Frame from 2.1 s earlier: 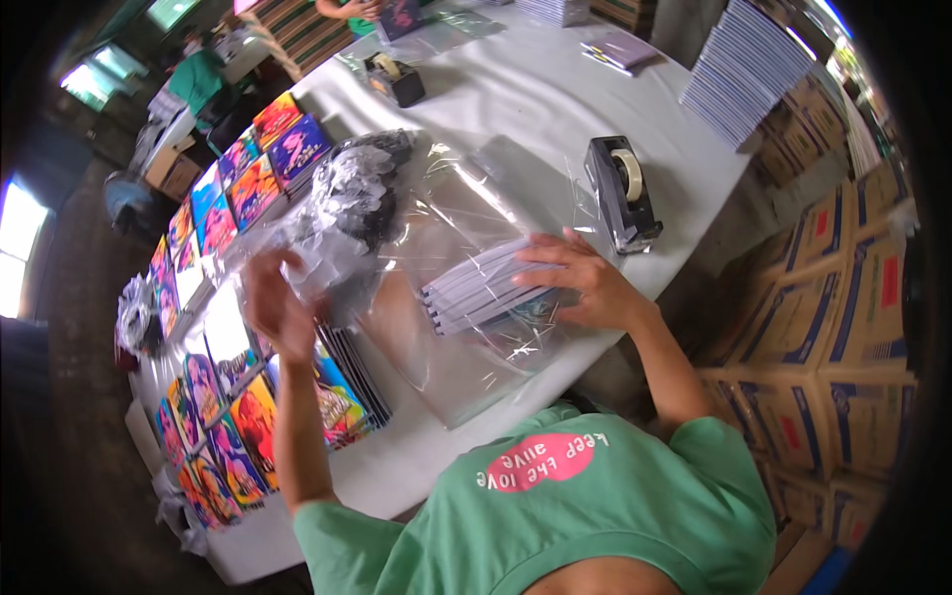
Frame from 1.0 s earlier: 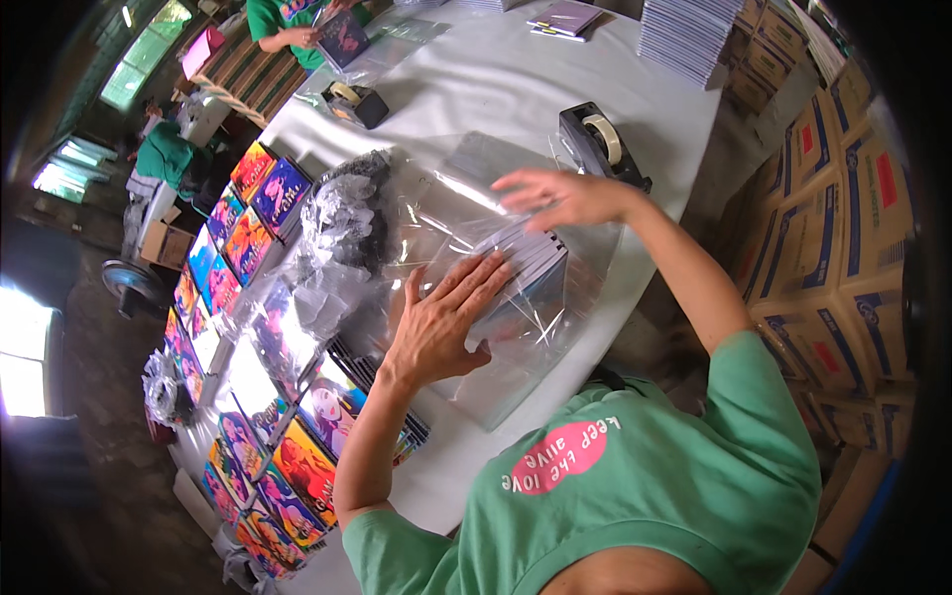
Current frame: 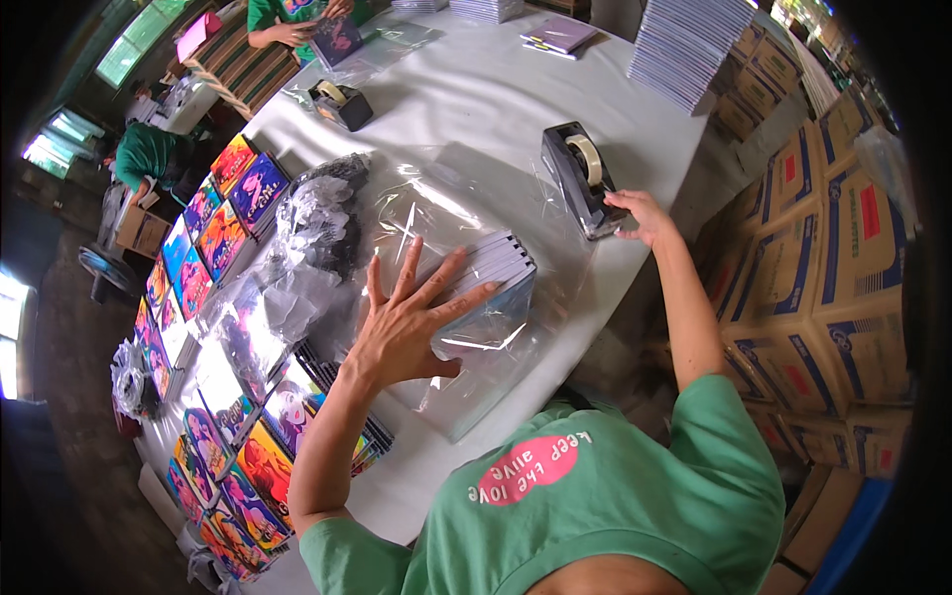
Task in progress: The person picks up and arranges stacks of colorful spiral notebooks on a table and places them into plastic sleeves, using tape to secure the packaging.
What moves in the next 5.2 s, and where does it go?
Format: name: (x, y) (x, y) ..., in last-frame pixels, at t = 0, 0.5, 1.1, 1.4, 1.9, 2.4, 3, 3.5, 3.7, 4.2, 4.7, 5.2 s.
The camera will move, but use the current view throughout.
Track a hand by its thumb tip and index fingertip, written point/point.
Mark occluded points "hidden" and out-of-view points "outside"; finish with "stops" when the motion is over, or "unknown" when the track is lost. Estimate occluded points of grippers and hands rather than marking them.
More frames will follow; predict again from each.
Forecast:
plastic-wrapped bundle of spiral notebooks: (479, 283) (482, 283) (472, 289) (473, 297) (475, 301) (481, 295) (478, 299) (475, 289) (471, 290) (471, 291) (476, 286) (496, 292)
left hand: (445, 377)/(491, 287) (450, 383)/(498, 293) (449, 375)/(494, 291) (469, 344)/(491, 289) (482, 324)/(444, 289) (459, 268)/(440, 214) (469, 305)/(458, 265) (465, 336)/(485, 320) (464, 331)/(482, 320) (464, 338)/(480, 324) (477, 326)/(478, 316) (477, 303)/(426, 248)
right hand: (607, 192)/(605, 201) (636, 217)/(639, 215) (548, 245)/(490, 164) (503, 310)/(474, 310) (511, 284)/(499, 258) (482, 269)/(478, 229) (488, 263)/(477, 261) (623, 189)/(626, 185) (602, 191)/(602, 203) (659, 238)/(661, 235) (483, 320)/(483, 342) (492, 323)/(509, 350)

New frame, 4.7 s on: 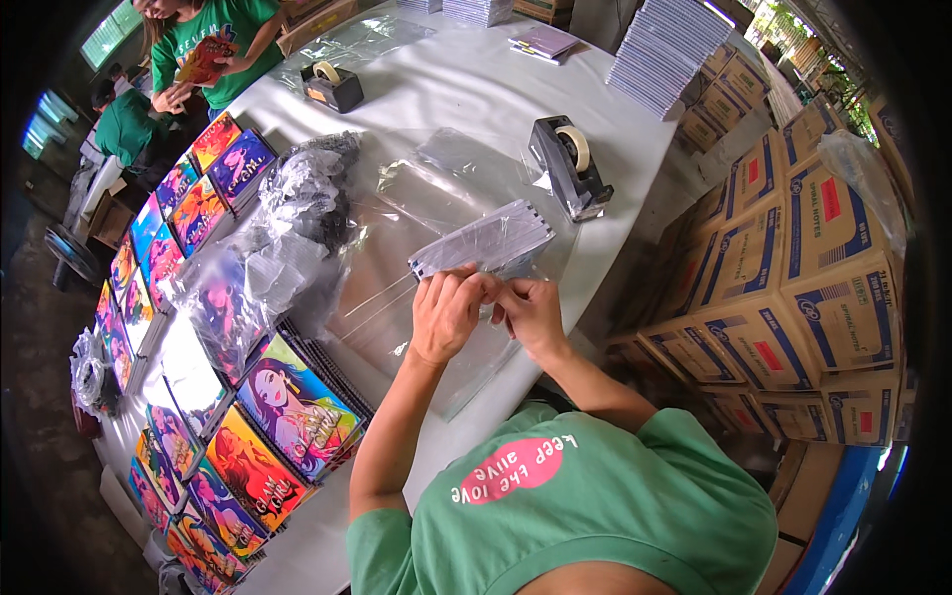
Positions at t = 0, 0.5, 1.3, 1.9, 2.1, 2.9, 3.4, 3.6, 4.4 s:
plastic-wrapped bundle of spiral notebooks: (482, 245) (496, 256) (528, 226) outside outside hidden hidden hidden hidden
black tape dispenser: (570, 167) (570, 167) (570, 167) (570, 167) (570, 167) (570, 167) (576, 147) (568, 144) (548, 185)
clear plastic sheet: hidden hidden hidden hidden hidden (449, 249) (441, 272) (438, 276) (436, 284)
left hand: (479, 288)/(483, 275) (483, 261)/(433, 208) (412, 286)/(412, 280) (470, 316)/(442, 274) (469, 306)/(451, 273) (517, 250)/(482, 228) (515, 323)/(504, 276) (516, 322)/(504, 273) (320, 503)/(289, 502)
right hand: (491, 276)/(487, 301) (487, 292)/(502, 321) (559, 264)/(576, 163) outside outside (606, 225)/(607, 190) (600, 162)/(601, 145) (585, 148)/(592, 136) (346, 456)/(291, 421)

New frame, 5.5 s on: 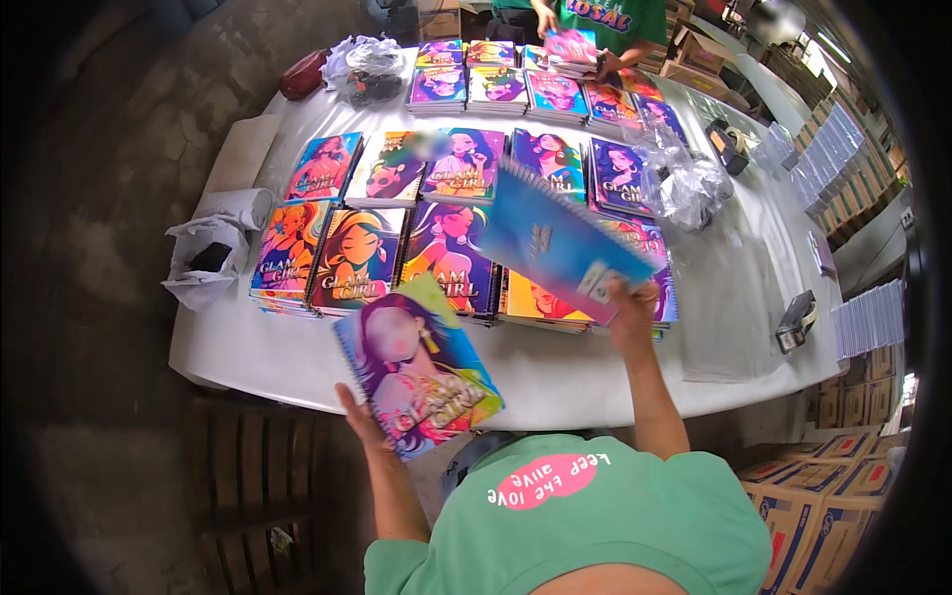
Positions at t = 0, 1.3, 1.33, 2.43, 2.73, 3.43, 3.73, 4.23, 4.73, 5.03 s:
stack of colorful spiral notebooks: (416, 364) (372, 413) (367, 414) (332, 382) (345, 369) (373, 344) (373, 340) (362, 318) (418, 339) (413, 319)
left hand: (334, 384)/(385, 353) (352, 461)/(358, 427) (347, 462)/(352, 428) (290, 411)/(316, 381) (292, 386)/(315, 359) (322, 363)/(337, 327) (330, 392)/(337, 349) (328, 368)/(341, 330) (366, 350)/(383, 312) (348, 342)/(376, 298)
right hand: (601, 289)/(596, 263) (353, 302)/(348, 275) (355, 307)/(351, 281) (324, 373)/(295, 359) (328, 202)/(338, 171) (353, 252)/(335, 265) (392, 202)/(400, 167) (378, 195)/(374, 175) (458, 194)/(458, 158) (479, 164)/(472, 144)

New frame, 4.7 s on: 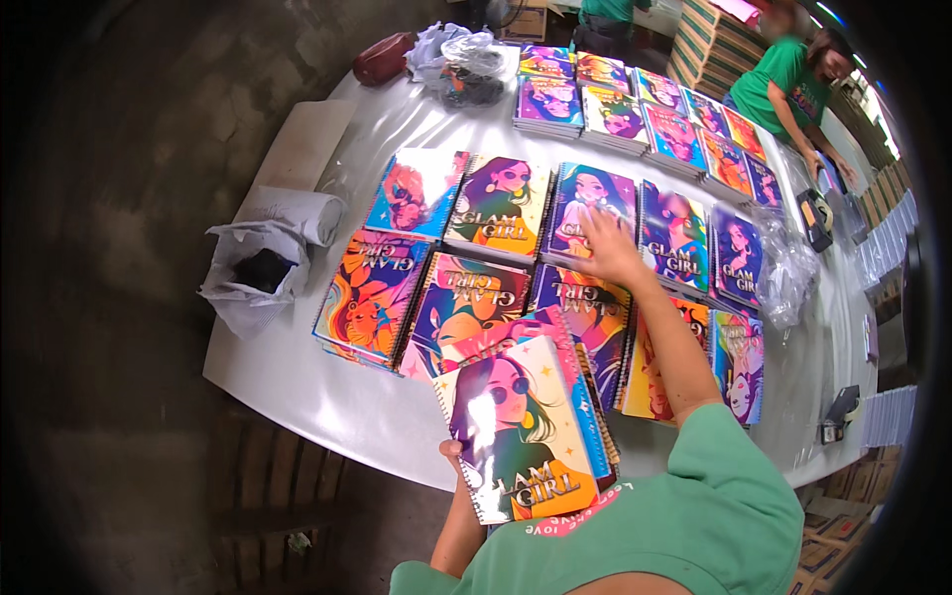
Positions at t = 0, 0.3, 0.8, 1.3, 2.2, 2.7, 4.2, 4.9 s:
stack of colorful spiral notebooks: (521, 427) (519, 407) (573, 408) (582, 386) (634, 441) (777, 447) (792, 424) (792, 381)
left hand: (462, 436)/(481, 388) (446, 430)/(475, 372) (488, 421)/(521, 373) (508, 413)/(542, 367) (600, 410)/(625, 380) (750, 435)/(756, 415) (785, 431)/(780, 404) (754, 408)/(754, 381)
right hand: (572, 252)/(577, 208) (625, 243)/(622, 218) (613, 312)/(583, 281) (710, 310)/(704, 289) (796, 344)/(793, 336) (793, 459)/(801, 457) (790, 436)/(805, 404) (800, 384)/(793, 382)

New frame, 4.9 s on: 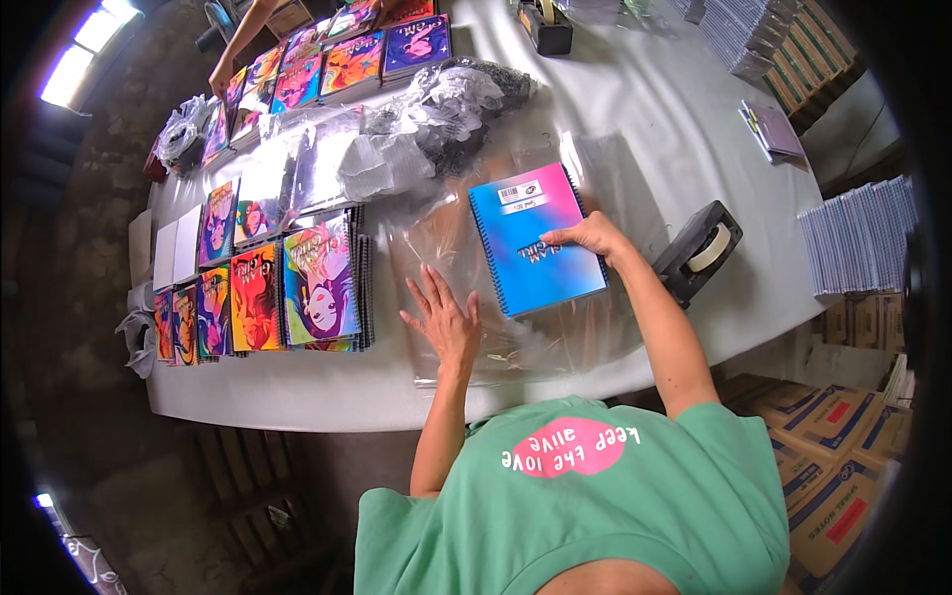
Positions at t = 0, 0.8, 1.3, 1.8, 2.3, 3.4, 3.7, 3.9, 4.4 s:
clear plastic sheet: (506, 275) (506, 275) (506, 275) (498, 258) (514, 221) (555, 263) (527, 253) stops
left hand: (471, 296)/(432, 267) (560, 276)/(528, 210) (538, 287)/(488, 215) (447, 242)/(441, 227) (506, 124)/(494, 90) (526, 279)/(523, 221) (520, 276)/(543, 229) (530, 282)/(539, 232) (552, 285)/(513, 212)
right hand: (546, 240)/(557, 238) (539, 240)/(557, 234) (532, 229)/(580, 195) (528, 239)/(571, 203) (535, 252)/(576, 211) (624, 261)/(625, 246) (560, 315)/(535, 292) (570, 253)/(525, 221) (533, 254)/(533, 244)

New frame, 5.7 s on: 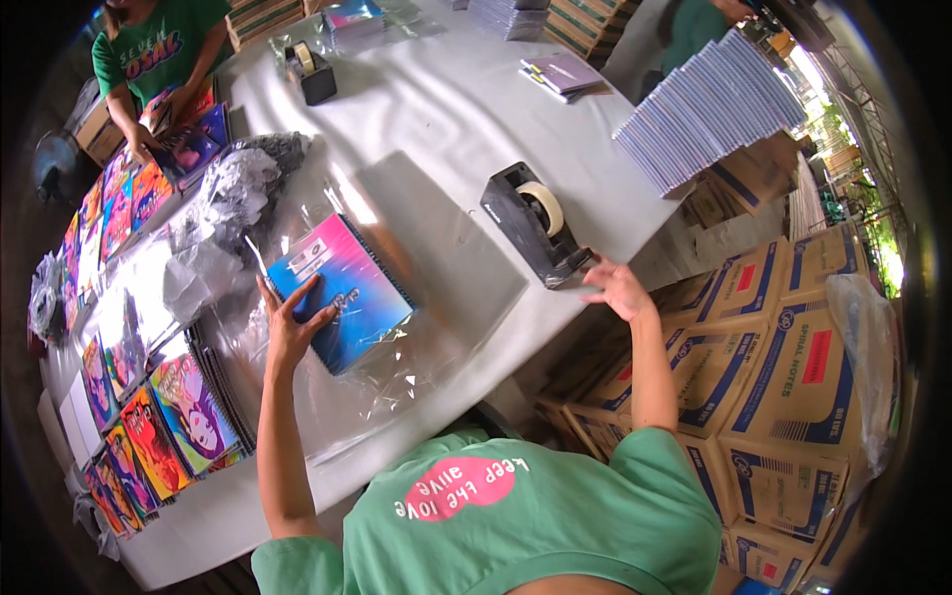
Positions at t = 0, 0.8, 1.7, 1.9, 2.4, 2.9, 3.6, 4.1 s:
stack of colorful spiral notebooks: (341, 293) (345, 297) (360, 334) (355, 328) (343, 328) (351, 322) (348, 329) (346, 334)
clear plastic sheet: (345, 300) (348, 303) (364, 344) (365, 346) (356, 348) stops
left hand: (333, 312)/(311, 278) (344, 316)/(294, 273) (370, 371)/(294, 354) (350, 385)/(337, 366) (366, 417)/(350, 340) (354, 431)/(358, 341) unknown
right hand: (592, 274)/(584, 268) (345, 285)/(348, 203) (395, 344)/(399, 268) (406, 357)/(403, 289) (406, 353)/(367, 318) (570, 236)/(572, 242) (411, 319)/(367, 245) (440, 320)/(385, 302)

